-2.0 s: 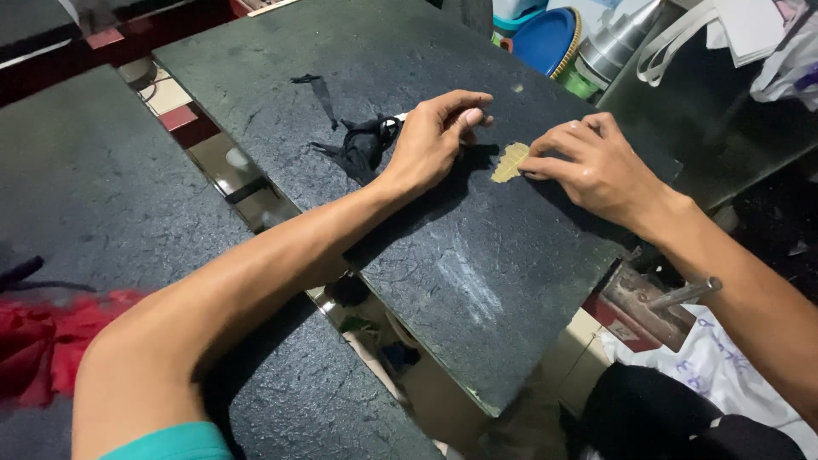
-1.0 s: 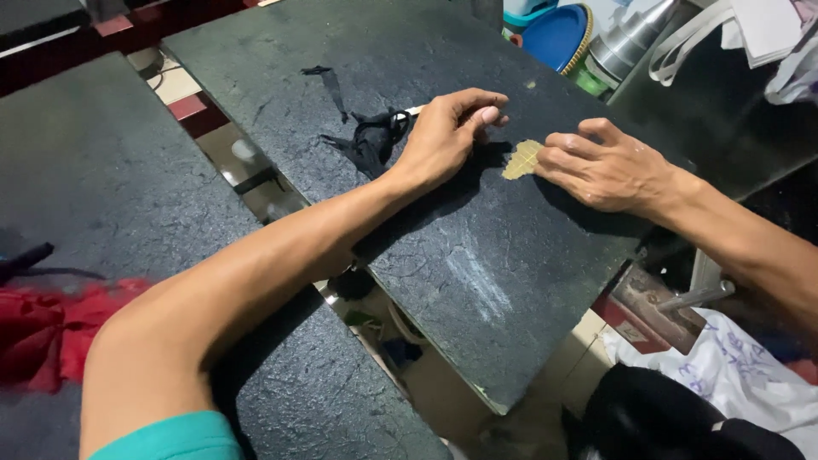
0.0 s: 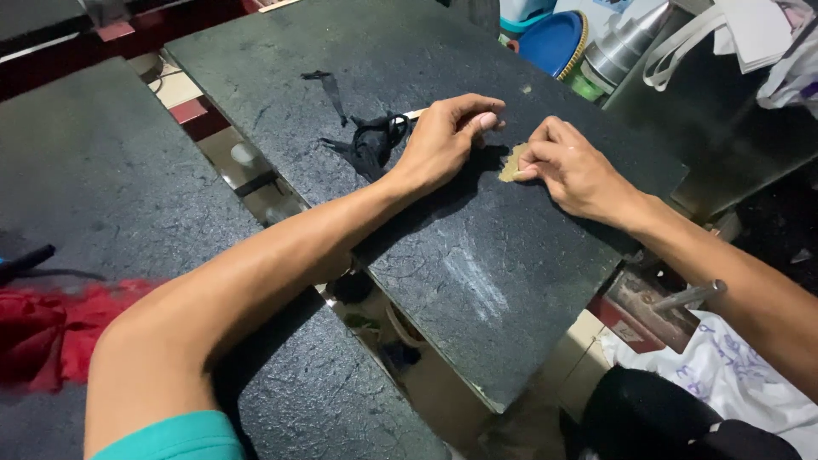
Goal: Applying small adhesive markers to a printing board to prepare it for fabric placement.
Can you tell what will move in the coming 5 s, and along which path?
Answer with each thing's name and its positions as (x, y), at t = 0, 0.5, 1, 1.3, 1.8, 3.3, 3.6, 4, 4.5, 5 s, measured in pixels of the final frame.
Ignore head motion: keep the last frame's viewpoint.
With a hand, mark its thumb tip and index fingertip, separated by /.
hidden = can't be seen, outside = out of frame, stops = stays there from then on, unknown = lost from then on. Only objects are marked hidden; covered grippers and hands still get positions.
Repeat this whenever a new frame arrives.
right hand: (526, 165)/(525, 174) (534, 161)/(534, 174) (521, 173)/(525, 173) (514, 171)/(520, 174) (520, 167)/(529, 180) (516, 169)/(525, 185) (520, 176)/(519, 157) (511, 177)/(516, 182) (516, 177)/(520, 187) (520, 177)/(527, 189)

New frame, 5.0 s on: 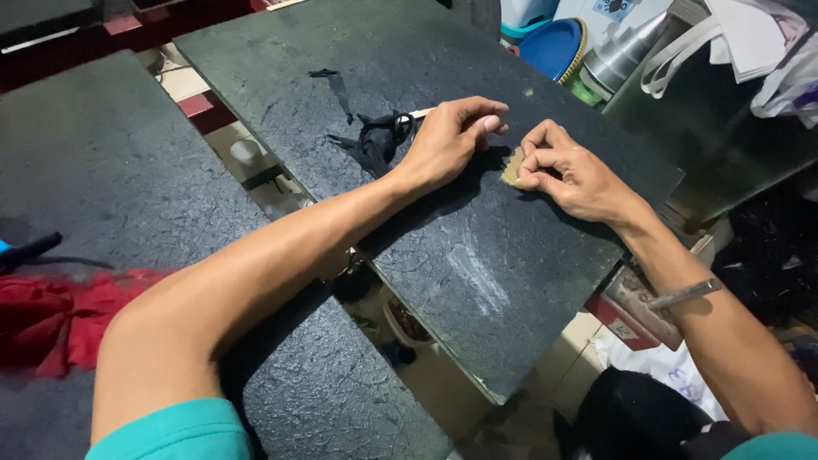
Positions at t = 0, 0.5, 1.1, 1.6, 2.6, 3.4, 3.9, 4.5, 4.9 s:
left hand: (498, 118)/(509, 107) (497, 120)/(509, 107) (513, 142)/(522, 118) (527, 166)/(529, 122) (515, 139)/(527, 102) (523, 124)/(528, 121) (512, 117)/(508, 122) (497, 120)/(507, 118) (497, 116)/(510, 123)
right hand: (522, 178)/(528, 189) (535, 170)/(537, 185) (587, 134)/(545, 136) (567, 156)/(520, 136) (564, 147)/(531, 121) (560, 150)/(528, 130) (543, 151)/(529, 148) (516, 188)/(516, 178) (514, 182)/(514, 184)

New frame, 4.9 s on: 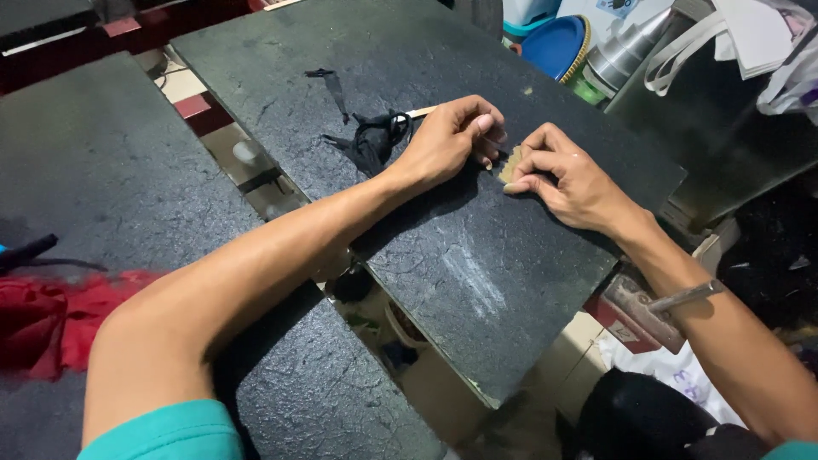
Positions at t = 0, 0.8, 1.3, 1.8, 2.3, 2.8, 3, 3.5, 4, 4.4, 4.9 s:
left hand: (492, 115)/(506, 122) (496, 139)/(511, 124) (496, 147)/(509, 124) (498, 144)/(510, 121) (496, 147)/(511, 127) (504, 150)/(510, 127) (501, 147)/(508, 124) (507, 155)/(510, 123) (509, 149)/(511, 122) (507, 142)/(511, 115) (508, 138)/(505, 120)
right hand: (511, 182)/(511, 183) (543, 159)/(541, 172) (522, 184)/(524, 171) (522, 170)/(523, 177) (522, 155)/(526, 167) (527, 120)/(529, 137) (531, 118)/(534, 139) (547, 118)/(523, 134) (547, 123)/(518, 131) stops

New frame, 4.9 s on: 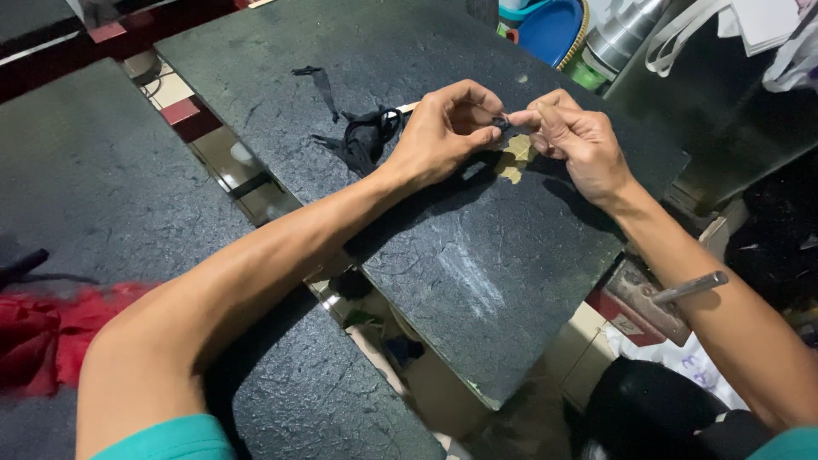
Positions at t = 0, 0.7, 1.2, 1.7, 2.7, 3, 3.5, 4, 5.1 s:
small black adhesive wad: (501, 124) (498, 126) (498, 129) (497, 121) hidden hidden hidden hidden (485, 111)
left hand: (502, 132)/(499, 113) (496, 132)/(497, 116) (491, 135)/(493, 121) (490, 125)/(496, 113) (489, 82)/(482, 125) (494, 82)/(484, 128) (494, 85)/(486, 128) (490, 107)/(493, 108) (487, 118)/(493, 98)
right hand: (543, 113)/(514, 118) (540, 114)/(512, 116) (540, 116)/(511, 122) (537, 119)/(510, 120) (528, 161)/(523, 157) (521, 165)/(517, 165) (527, 156)/(522, 164) (522, 166)/(521, 163) (500, 174)/(511, 181)

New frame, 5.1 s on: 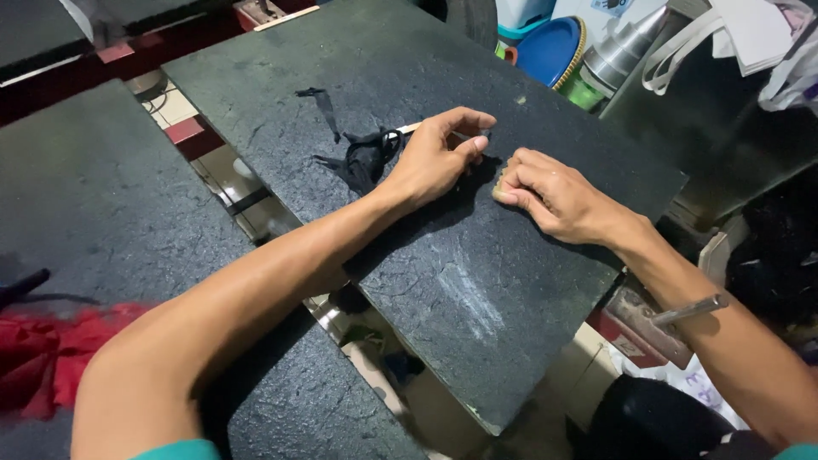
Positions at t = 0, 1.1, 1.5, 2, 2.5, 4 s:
small black adhesive wad: (484, 133) (499, 152) (504, 158) (504, 156) (502, 155) hidden
left hand: (486, 139)/(492, 120) (499, 163)/(509, 139) (512, 178)/(516, 146) (513, 170)/(518, 142) (514, 168)/(517, 145) (489, 112)/(489, 147)
right hand: (500, 194)/(511, 201) (547, 152)/(522, 161) (539, 160)/(516, 157) (537, 163)/(516, 155) (538, 159)/(514, 156) (495, 207)/(498, 196)

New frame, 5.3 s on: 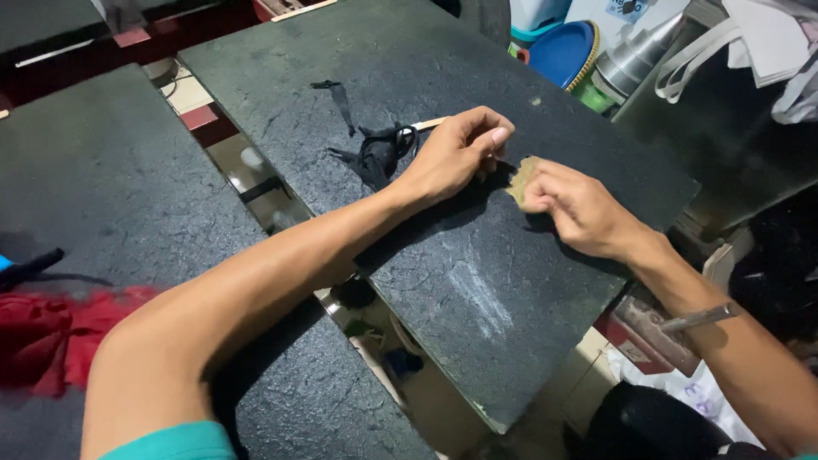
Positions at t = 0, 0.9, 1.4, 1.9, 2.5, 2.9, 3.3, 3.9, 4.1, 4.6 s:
small black adhesive wad: hidden (521, 161) (524, 160) (521, 162) (517, 153) (519, 152) (521, 160) (524, 171) (525, 175) (529, 187)
left hand: (506, 130)/(513, 132) (532, 178)/(539, 150) (536, 177)/(536, 147) (533, 184)/(529, 158) (523, 166)/(515, 150) (521, 168)/(516, 144) (532, 167)/(525, 151) (531, 152)/(516, 166) (534, 190)/(528, 168) (543, 216)/(537, 184)
right hand: (532, 195)/(538, 215) (550, 168)/(534, 160) (553, 173)/(542, 148) (540, 189)/(530, 156) (540, 202)/(526, 153) (550, 195)/(531, 149) (544, 183)/(542, 160) (570, 135)/(559, 172) (563, 141)/(558, 187) (526, 185)/(542, 213)

